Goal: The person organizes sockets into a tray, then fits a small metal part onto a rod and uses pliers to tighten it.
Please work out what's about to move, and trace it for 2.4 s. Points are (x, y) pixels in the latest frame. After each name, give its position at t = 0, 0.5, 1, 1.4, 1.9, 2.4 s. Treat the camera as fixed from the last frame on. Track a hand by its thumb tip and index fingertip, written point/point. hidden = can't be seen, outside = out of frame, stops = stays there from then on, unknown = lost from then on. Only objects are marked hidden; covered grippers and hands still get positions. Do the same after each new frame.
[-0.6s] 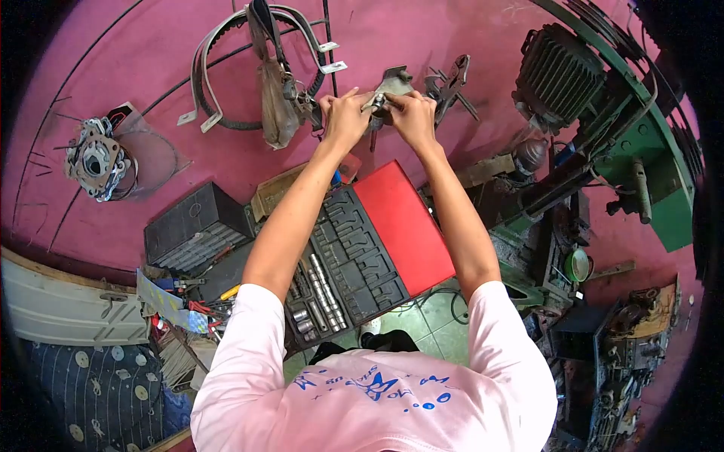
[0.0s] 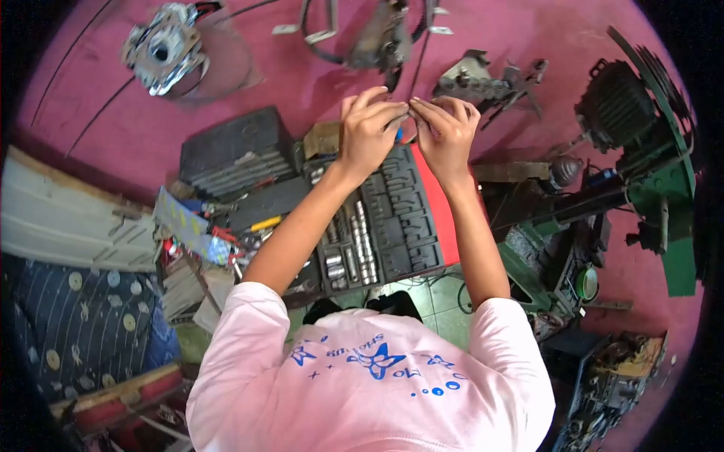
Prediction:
small silver metal part: (408, 110) (265, 208) (253, 243) (252, 238) (265, 225) (363, 140)
left hand: (401, 118)/(404, 109) (263, 220)/(261, 212) (251, 251)/(250, 244) (248, 245)/(245, 237) (259, 233)/(258, 222) (346, 147)/(359, 139)
right hand: (418, 115)/(413, 102) (273, 208)/(267, 202) (266, 248)/(256, 241) (264, 241)/(256, 234) (277, 228)/(265, 220) (378, 147)/(370, 134)

